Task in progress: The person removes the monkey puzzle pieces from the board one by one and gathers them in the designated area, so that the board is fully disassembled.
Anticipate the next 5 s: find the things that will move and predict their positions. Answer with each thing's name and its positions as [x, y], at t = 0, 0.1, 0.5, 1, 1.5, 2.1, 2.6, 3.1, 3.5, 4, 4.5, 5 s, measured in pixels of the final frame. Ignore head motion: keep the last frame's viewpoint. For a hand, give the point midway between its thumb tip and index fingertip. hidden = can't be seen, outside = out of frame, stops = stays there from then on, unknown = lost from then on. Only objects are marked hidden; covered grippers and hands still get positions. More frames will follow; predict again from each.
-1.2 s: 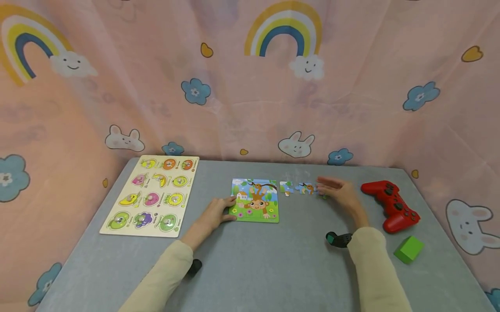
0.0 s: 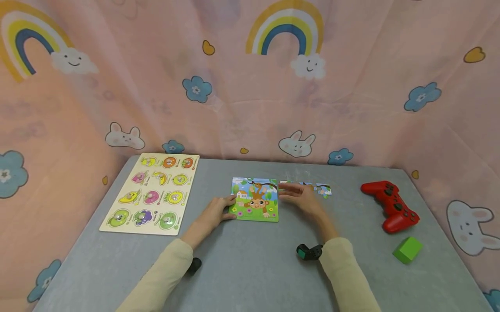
white house puzzle piece: [240, 198] [240, 198] [240, 198] [240, 198] [240, 198] [241, 197] [242, 196] [242, 197] [242, 196] [242, 196] [243, 195] [249, 193]
right hand: [286, 190] [280, 190] [262, 190] [253, 193] [251, 196] [251, 195] [251, 196] [250, 195] [249, 195] [251, 194] [253, 193] [259, 190]

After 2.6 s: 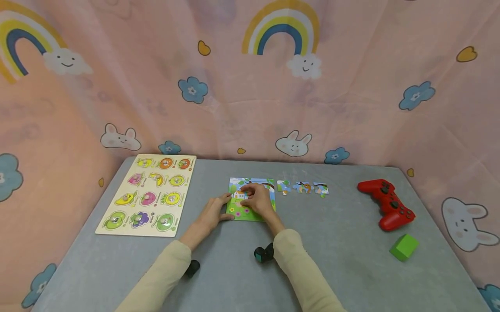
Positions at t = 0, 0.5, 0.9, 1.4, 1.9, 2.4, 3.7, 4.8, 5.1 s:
white house puzzle piece: [239, 197] [239, 197] [240, 196] [240, 196] [241, 195] [246, 193] [278, 197] [289, 200] [288, 201]
right hand: [248, 196] [247, 195] [247, 195] [248, 194] [250, 193] [256, 190] [287, 195] [298, 197] [297, 199]

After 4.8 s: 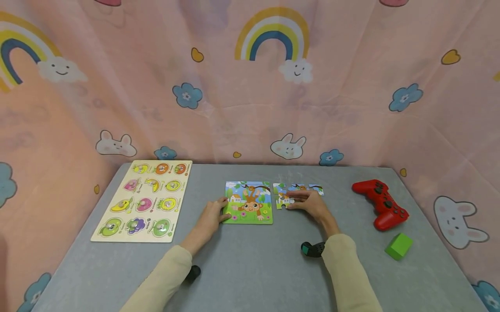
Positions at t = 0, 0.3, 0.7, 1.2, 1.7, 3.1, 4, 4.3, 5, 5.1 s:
right hand: [294, 199] [292, 200] [291, 201] [292, 201] [292, 202] [269, 195] [259, 198] stops

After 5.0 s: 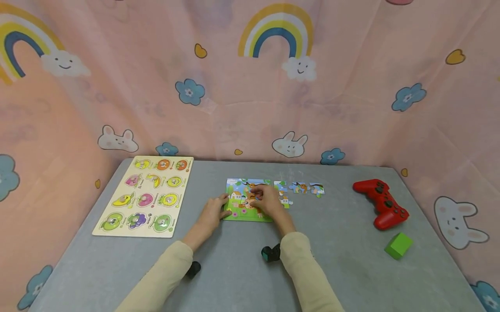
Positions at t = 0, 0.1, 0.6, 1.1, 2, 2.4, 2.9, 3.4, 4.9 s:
monkey face puzzle piece: [249, 198] [249, 198] [248, 196] [250, 203] [261, 204] [269, 205] [281, 206] [289, 206] [302, 205]
right hand: [257, 197] [257, 197] [258, 195] [260, 197] [272, 199] [280, 200] [292, 202] [300, 203] [312, 200]

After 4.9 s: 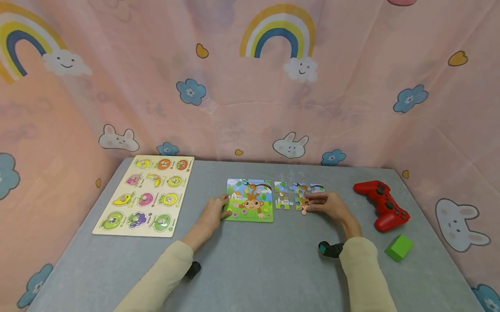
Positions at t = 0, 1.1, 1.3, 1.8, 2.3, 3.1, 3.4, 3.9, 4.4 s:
right hand: [313, 201] [312, 201] [314, 197] [305, 194] [284, 195] [272, 198] stops

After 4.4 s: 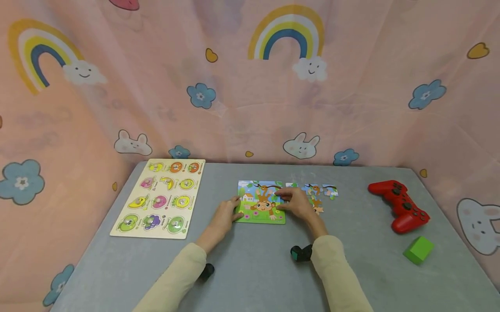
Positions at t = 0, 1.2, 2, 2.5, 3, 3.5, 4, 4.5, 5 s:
blue-green edge puzzle piece: [275, 199] [280, 197] [289, 200] [299, 200] [310, 201] [323, 201] [332, 203] stops
right hand: [282, 200] [291, 196] [301, 198] [309, 199] [320, 201] [334, 202] [344, 203] stops

